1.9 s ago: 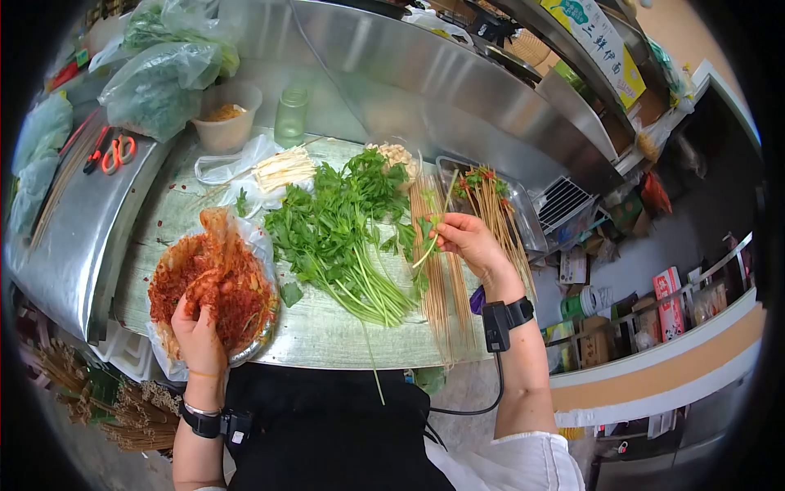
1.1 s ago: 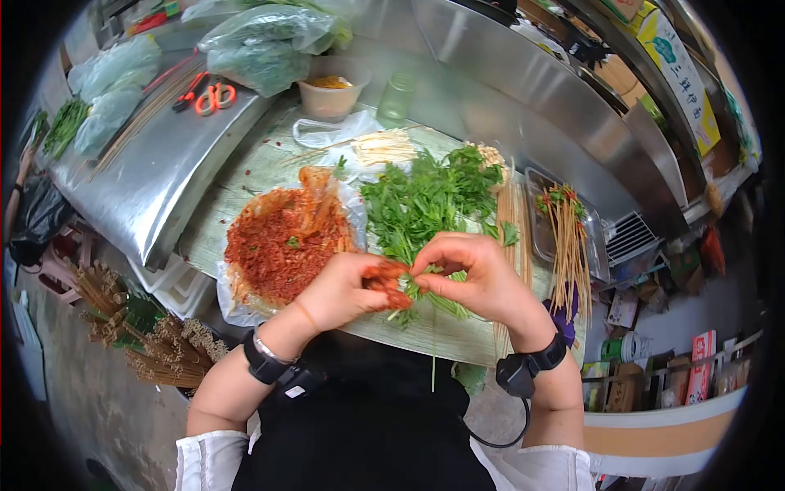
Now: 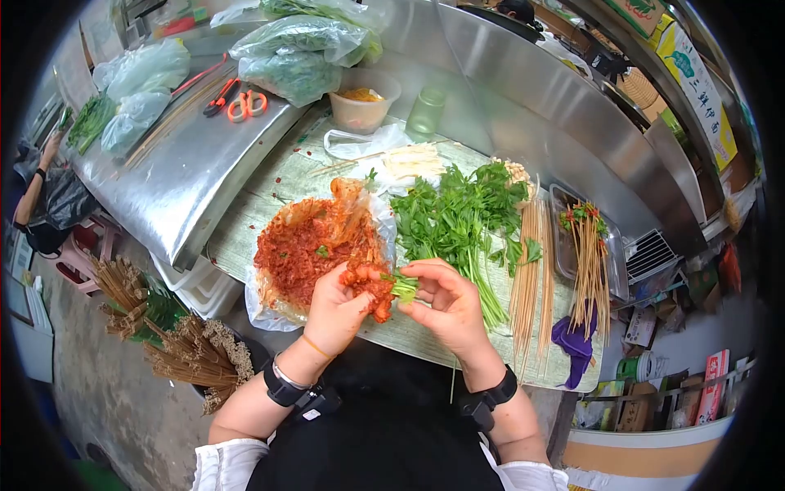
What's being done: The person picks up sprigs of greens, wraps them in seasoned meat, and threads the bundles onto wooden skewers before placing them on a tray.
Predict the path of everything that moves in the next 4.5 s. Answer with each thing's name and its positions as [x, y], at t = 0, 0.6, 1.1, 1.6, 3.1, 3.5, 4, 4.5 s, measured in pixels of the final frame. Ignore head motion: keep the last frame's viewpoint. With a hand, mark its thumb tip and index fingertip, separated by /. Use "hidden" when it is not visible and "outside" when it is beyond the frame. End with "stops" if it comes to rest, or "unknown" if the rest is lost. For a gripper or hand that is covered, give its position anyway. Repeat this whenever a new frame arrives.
green herb sprig: [404, 288] [407, 313] [405, 314] [408, 316] [366, 270] [362, 263] [355, 258] [347, 236]
piece of red seasoned meat: hidden hidden hidden hidden [350, 272] [349, 263] [341, 261] [335, 243]
pair of wooden skewers: hidden hidden hidden hidden hidden hidden [558, 250] [450, 260]
left hand: [377, 290]/[378, 275] [276, 256]/[279, 245] [318, 251]/[328, 243] [324, 240]/[335, 235] [344, 272]/[350, 257] [339, 268]/[347, 252] [332, 264]/[336, 249] [329, 251]/[328, 231]
right hand: [408, 300]/[408, 277] [420, 316]/[423, 308] [419, 317]/[423, 311] [423, 318]/[424, 312] [409, 267]/[412, 257] [537, 287]/[541, 288] [552, 259]/[551, 265] [414, 272]/[408, 268]

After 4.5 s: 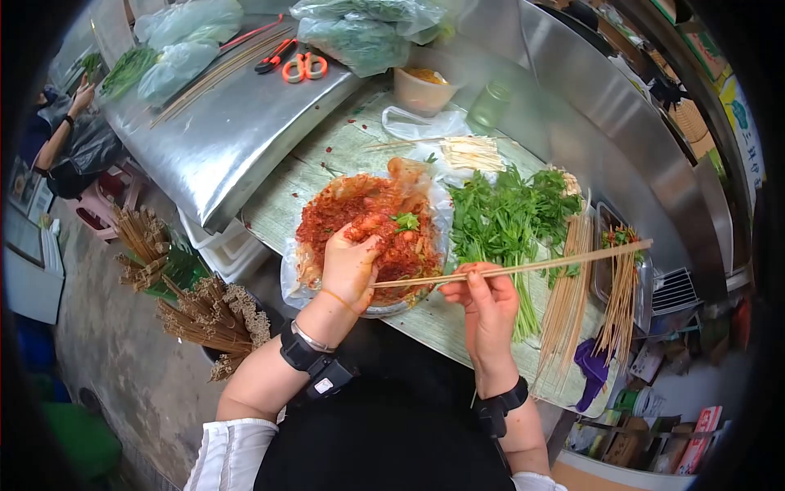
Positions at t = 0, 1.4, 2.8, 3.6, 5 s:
green herb sprig: [406, 222] [418, 248] [384, 209] [539, 210] hidden
piece of red seasoned meat: [391, 228] [404, 253] [374, 220] [548, 210] hidden
pair of wooden skewers: [513, 268] [545, 260] [459, 361] [580, 292] hidden
left hand: [384, 235]/[386, 213] [397, 250]/[411, 242] [369, 227]/[375, 208] [375, 247]/[379, 213] [383, 260]/[389, 233]
right hand: [475, 274]/[469, 268] [503, 246]/[489, 243] [411, 283]/[406, 269] [590, 305]/[585, 291] [531, 271]/[538, 273]

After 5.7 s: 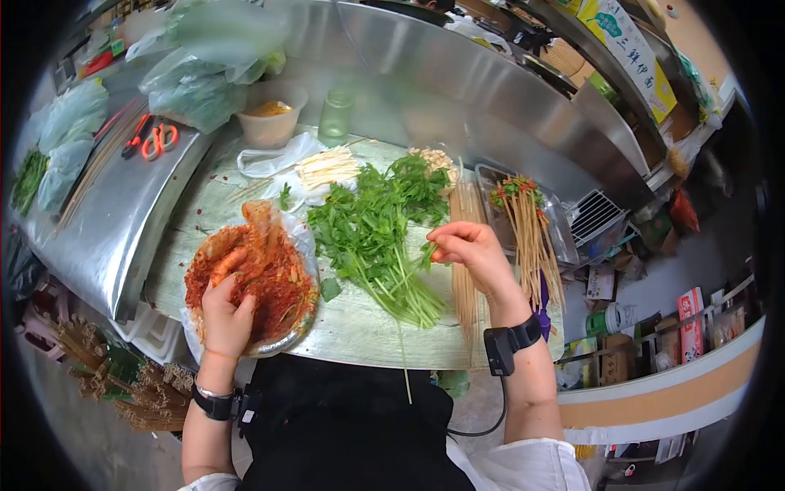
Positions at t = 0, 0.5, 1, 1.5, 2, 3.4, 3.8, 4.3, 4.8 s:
green herb sprig: [426, 254] [311, 300] [294, 290] [297, 304] [344, 314] [347, 327] [347, 328] stops
left hand: [248, 299]/[249, 276] [311, 312]/[311, 297] [255, 299]/[259, 281] [275, 311]/[279, 292] [273, 325]/[270, 319] [233, 296]/[240, 287] [260, 301]/[260, 290] [272, 287]/[272, 275] [250, 282]/[260, 275]
right hand: [441, 239]/[434, 234] [327, 285]/[323, 270] [332, 272]/[332, 256] [313, 293]/[310, 284] [357, 309]/[358, 300] [361, 326]/[362, 318] stops

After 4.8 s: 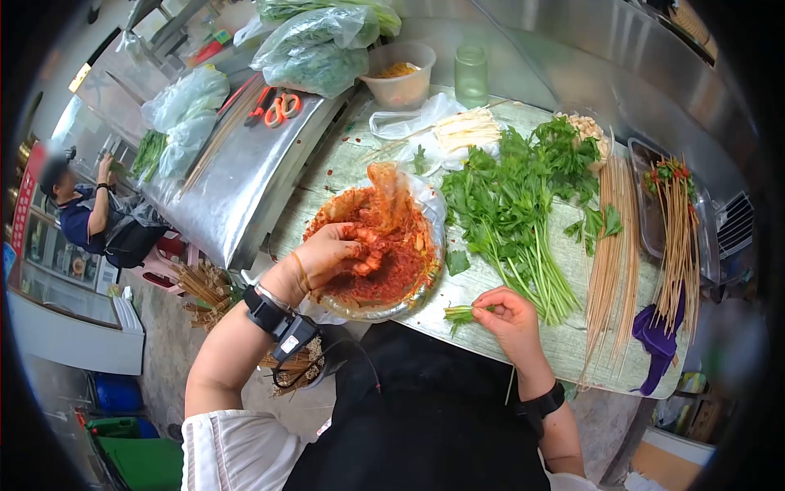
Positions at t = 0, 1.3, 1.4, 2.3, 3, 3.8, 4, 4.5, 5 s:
green herb sprig: [462, 315] [397, 267] [398, 265] [390, 241] [389, 243] [391, 260] [387, 264] [389, 258] [361, 247]
piece of red seasoned meat: [367, 252] [382, 265] [383, 262] [376, 247] [376, 249] [379, 260] [376, 264] [378, 263] [354, 256]
pair of wooden skewers: hidden hidden hidden [572, 241] [485, 285] [528, 248] [530, 249] [534, 258] [500, 332]
left hand: [366, 247]/[378, 240] [379, 270]/[391, 256] [378, 264]/[387, 248] [373, 252]/[376, 232] [370, 255]/[374, 234] [369, 258]/[383, 242] [364, 253]/[385, 248] [369, 261]/[388, 250] [357, 249]/[370, 234]
right hand: [477, 314]/[480, 307] [428, 264]/[431, 249] [514, 238]/[516, 224] [613, 221]/[609, 222] [447, 281]/[433, 280] [495, 220]/[473, 241] [493, 218]/[472, 240] [500, 227]/[480, 251] [459, 290]/[446, 290]

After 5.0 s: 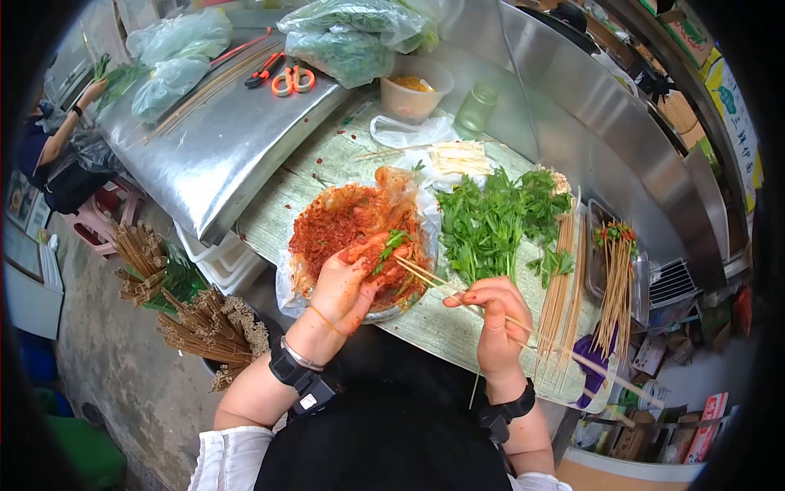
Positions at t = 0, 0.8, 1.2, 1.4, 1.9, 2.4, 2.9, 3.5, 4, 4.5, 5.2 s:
green herb sprig: [390, 247] [379, 233] [375, 229] [386, 233] [627, 194] hidden hidden hidden hidden hidden hidden
green herb sprig: hidden hidden hidden hidden hidden hidden hidden [563, 262] [521, 280] [498, 299] [483, 278]
piece of red seasoned meat: [381, 254] [371, 243] [369, 238] [378, 241] [633, 195] hidden hidden hidden hidden hidden hidden
pair of wooden skewers: [525, 334] [446, 368] [439, 371] [452, 372] [641, 288] hidden hidden hidden hidden hidden hidden
left hand: [377, 248]/[386, 235] [369, 241]/[373, 223] [365, 238]/[369, 222] [367, 241]/[372, 227] [367, 238]/[364, 210] [369, 234]/[371, 213] [369, 238]/[369, 218] [371, 240]/[375, 221] [473, 294]/[478, 271] [465, 294]/[475, 282] [432, 281]/[441, 266]
right hand: [498, 298]/[473, 298] [405, 316]/[408, 303] [394, 303]/[394, 293] [391, 290]/[396, 277] [651, 301]/[645, 285] [633, 275]/[626, 269] [513, 265]/[516, 267] [583, 243]/[578, 232] [535, 273]/[535, 264] [499, 290]/[503, 280] [500, 294]/[510, 270]

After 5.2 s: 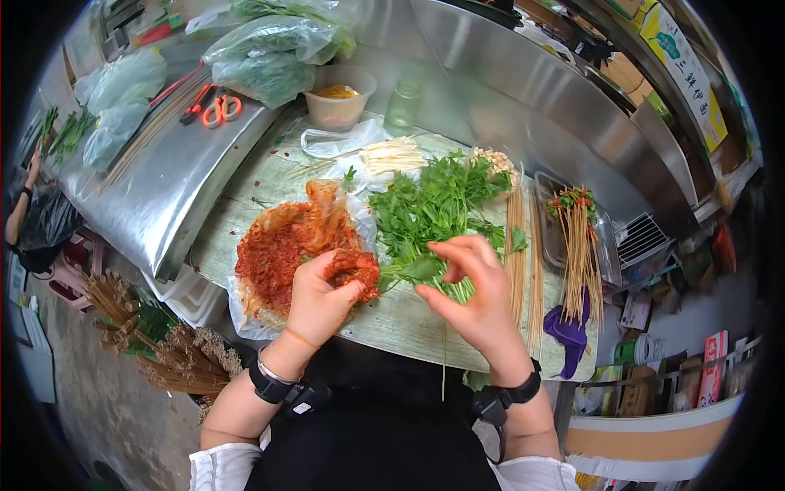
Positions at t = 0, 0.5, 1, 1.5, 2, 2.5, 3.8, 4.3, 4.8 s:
green herb sprig: [411, 270] [404, 271] [397, 285] [397, 278] [403, 285] [415, 308] [392, 297] [366, 280] [372, 272]
piece of red seasoned meat: hidden hidden hidden hidden hidden hidden [304, 261] [332, 282] [342, 275]
left hand: [363, 281]/[369, 265] [370, 290]/[380, 272] [369, 297]/[378, 280] [368, 298]/[374, 283] [365, 298]/[373, 285] [286, 279]/[289, 266] [312, 266]/[316, 252] [332, 286]/[340, 267] [342, 278]/[350, 263]
right hand: [430, 283]/[435, 257] [415, 282]/[414, 271] [412, 287]/[415, 277] [402, 288]/[407, 274] [398, 291]/[399, 274] [412, 309]/[416, 302] [392, 301]/[396, 293] [354, 278]/[356, 266] [525, 271]/[530, 276]

